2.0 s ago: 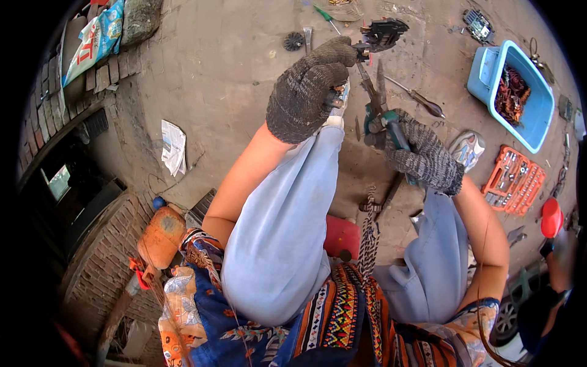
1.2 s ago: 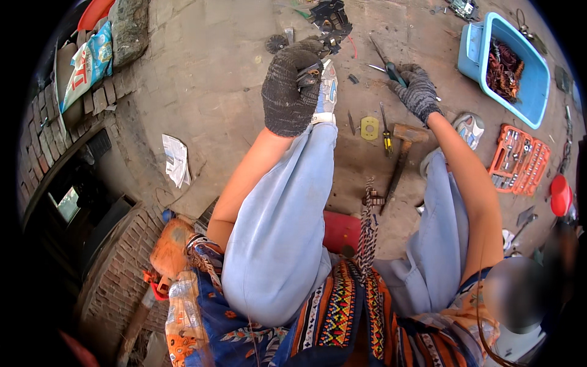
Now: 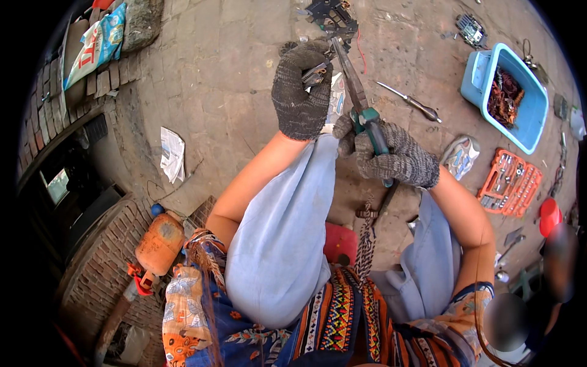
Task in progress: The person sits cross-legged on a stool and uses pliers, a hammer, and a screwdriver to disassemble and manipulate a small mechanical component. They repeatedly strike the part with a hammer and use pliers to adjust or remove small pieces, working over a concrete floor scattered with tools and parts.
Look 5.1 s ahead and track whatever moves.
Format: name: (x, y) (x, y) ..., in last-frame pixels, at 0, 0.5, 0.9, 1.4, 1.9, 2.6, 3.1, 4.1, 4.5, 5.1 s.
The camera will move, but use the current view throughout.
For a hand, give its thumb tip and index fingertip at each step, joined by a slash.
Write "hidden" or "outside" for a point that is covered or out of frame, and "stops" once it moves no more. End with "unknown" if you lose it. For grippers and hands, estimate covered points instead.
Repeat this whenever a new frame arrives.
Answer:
green-handled long-nose pliers: (363, 110) (371, 112) (378, 119) (374, 127) (377, 131) (376, 130) (388, 127) (437, 150) (449, 156) (439, 166)
black metal and plastic mechanical assembly: (332, 20) (359, 46) (373, 71) (366, 95) (367, 97) (363, 93) (364, 107) (405, 121) (448, 126) (428, 138)
left hand: (323, 69)/(316, 58) (335, 91)/(338, 77) (339, 94)/(351, 87) (333, 106)/(347, 92) (336, 104)/(344, 95) (324, 59)/(325, 50) (332, 61)/(336, 66) (387, 104)/(392, 113) (387, 139)/(395, 121) (388, 106)/(400, 107)
right hand: (365, 163)/(347, 138) (377, 151)/(368, 129) (389, 155)/(378, 138) (384, 161)/(367, 141) (387, 161)/(371, 141) (365, 147)/(360, 128) (385, 135)/(386, 111) (434, 143)/(439, 128) (434, 162)/(439, 139) (427, 169)/(434, 139)

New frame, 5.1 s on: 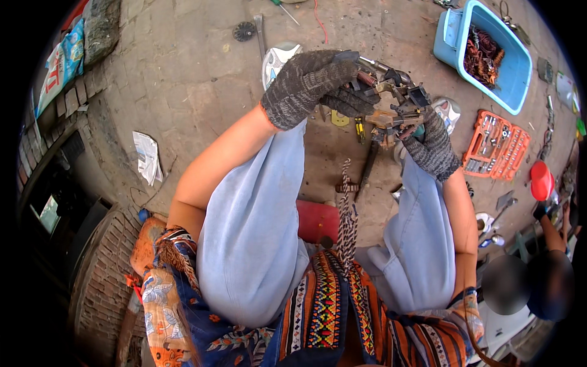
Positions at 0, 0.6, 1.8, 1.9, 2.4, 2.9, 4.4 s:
green-handled long-nose pliers: (417, 131) (415, 132) (392, 112) (399, 105) (394, 107) (376, 116) (399, 111)
black metal and plastic mechanical assembly: (400, 101) (401, 94) (352, 49) (352, 49) (335, 45) (361, 30) hidden
left hand: (347, 69)/(363, 70) (347, 79)/(353, 52) (340, 81)/(341, 54) (333, 76)/(330, 43) (320, 51)/(322, 42) (325, 60)/(341, 46) (335, 64)/(325, 66)
right hand: (404, 135)/(408, 103) (399, 144)/(400, 129) (391, 137)/(376, 127) (395, 132)/(382, 119) (390, 135)/(378, 115) (380, 147)/(367, 134) (389, 130)/(395, 106)

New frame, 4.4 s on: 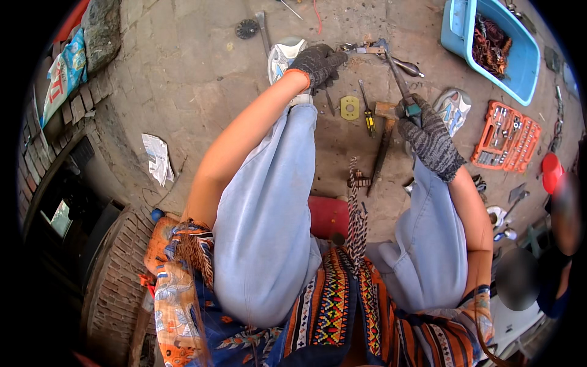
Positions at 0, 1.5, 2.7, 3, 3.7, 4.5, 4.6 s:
green-handled long-nose pliers: (410, 104) (399, 114) (391, 109) (387, 108) (390, 114) (400, 116) (400, 114)
small brass contact piece: (371, 49) (356, 66) (357, 59) (349, 61) (360, 70) (379, 108) (379, 107)
left hand: (343, 57)/(333, 59) (347, 81)/(343, 62) (338, 56)/(342, 80) (335, 73)/(338, 58) (353, 82)/(348, 68) (359, 113)/(367, 99) (361, 116)/(368, 102)
right hand: (401, 123)/(406, 99) (396, 138)/(391, 107) (389, 139)/(382, 133) (388, 135)/(382, 128) (385, 138)/(381, 123) (390, 134)/(392, 105) (389, 134)/(390, 104)

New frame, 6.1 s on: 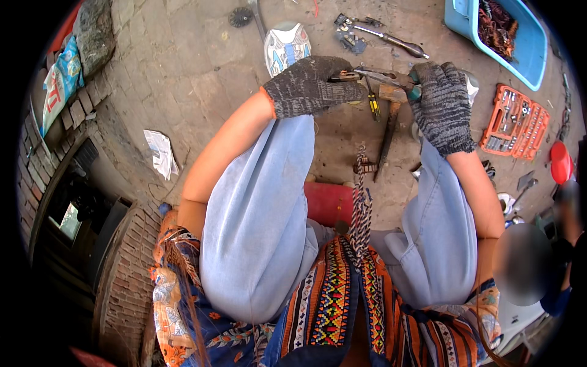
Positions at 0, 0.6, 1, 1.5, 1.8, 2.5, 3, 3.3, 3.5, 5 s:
green-handled long-nose pliers: (404, 84) (409, 82) (399, 74) (416, 46) (406, 87) (416, 86) hidden hidden hidden (420, 68)
small brass contact piece: (347, 75) (362, 69) (361, 45) (422, 62) (354, 27) (380, 46) (401, 66) (402, 67) (402, 66) (405, 104)
left hand: (361, 89)/(353, 83) (342, 105)/(369, 81) (364, 76)/(372, 52) (424, 90)/(424, 77) (363, 37)/(375, 44) (376, 65)/(385, 73) (386, 99)/(390, 85) (387, 96)/(386, 76) (383, 83)/(379, 59) (373, 123)/(388, 108)
right hand: (416, 90)/(419, 68) (414, 83)/(417, 67) (399, 78)/(405, 69) (401, 68)/(406, 46) (407, 105)/(405, 91) (412, 75)/(413, 54) (410, 79)/(404, 65) (405, 86)/(409, 68) (409, 90)/(411, 71) (421, 121)/(407, 103)

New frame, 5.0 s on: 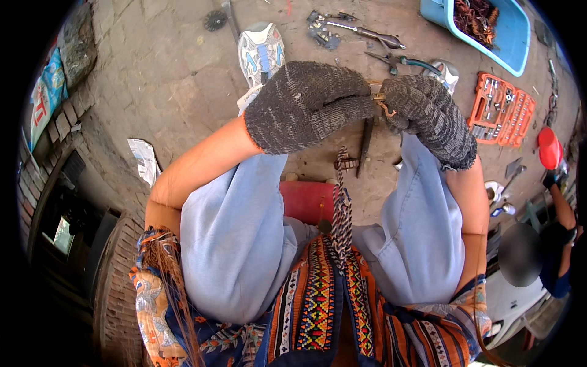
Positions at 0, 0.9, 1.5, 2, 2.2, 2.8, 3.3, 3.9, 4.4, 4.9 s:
small brass contact piece: (379, 96) (382, 92) (383, 89) (381, 100) (378, 103) (369, 85) (376, 89) (386, 96) (380, 118) (387, 115)
left hand: (346, 117)/(361, 101) (347, 114)/(364, 98) (340, 109)/(361, 95) (341, 114)/(359, 100) (340, 120)/(356, 108) (344, 112)/(352, 89) (338, 104)/(342, 90) (345, 111)/(357, 82) (352, 145)/(362, 111) (341, 127)/(359, 103)
right hand: (398, 113)/(381, 95) (389, 113)/(380, 89) (391, 107)/(389, 71) (389, 113)/(380, 82) (381, 118)/(371, 86) (384, 114)/(368, 89) (421, 90)/(417, 61) (391, 117)/(388, 77) (381, 131)/(378, 102) (392, 131)/(383, 87)

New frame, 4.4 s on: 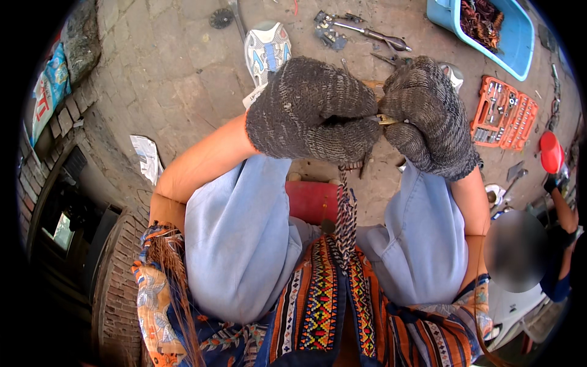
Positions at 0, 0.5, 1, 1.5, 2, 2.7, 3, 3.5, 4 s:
small brass contact piece: (386, 119) (393, 116) (393, 97) (364, 75) (338, 61) hidden hidden hidden hidden
yellow and black screwdriver: (355, 99) (355, 99) (355, 99) (355, 99) (355, 99) (341, 96) (355, 72) (347, 74) (344, 71)
left hand: (358, 145)/(368, 112) (347, 128)/(365, 104) (353, 111)/(370, 85) (348, 79)/(348, 76) (330, 58)/(329, 52) (327, 59)/(326, 52) (333, 61)/(333, 56) stops
right hand: (386, 131)/(383, 103) (397, 133)/(389, 89) (381, 124)/(385, 76) (368, 87)/(363, 65) (349, 71)/(355, 72) (347, 94)/(347, 82) (362, 80)/(369, 66) (374, 82)/(367, 66) (375, 81)/(364, 65)

